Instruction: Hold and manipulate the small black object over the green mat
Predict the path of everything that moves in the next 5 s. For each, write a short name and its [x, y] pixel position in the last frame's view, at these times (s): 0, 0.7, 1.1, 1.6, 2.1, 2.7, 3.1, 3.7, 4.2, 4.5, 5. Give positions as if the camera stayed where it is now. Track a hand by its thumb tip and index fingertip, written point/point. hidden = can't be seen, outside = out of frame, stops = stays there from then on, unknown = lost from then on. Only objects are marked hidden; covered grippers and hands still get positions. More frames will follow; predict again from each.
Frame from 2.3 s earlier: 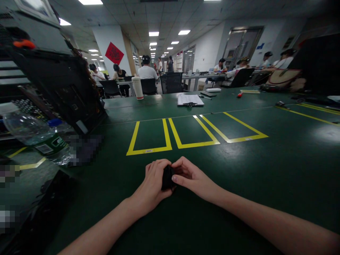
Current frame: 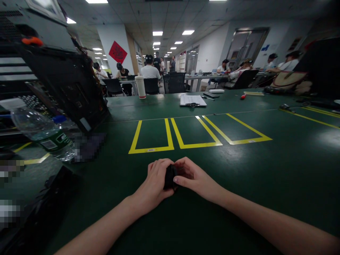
right hand: [176, 179]/[174, 168] [178, 187]/[175, 171] [177, 182]/[174, 168] [177, 181]/[174, 169] [177, 181]/[174, 169] [178, 187]/[175, 171] [177, 179]/[174, 169] [178, 183]/[174, 170] [178, 183]/[174, 170] [178, 180]/[177, 171] [177, 186]/[176, 171]

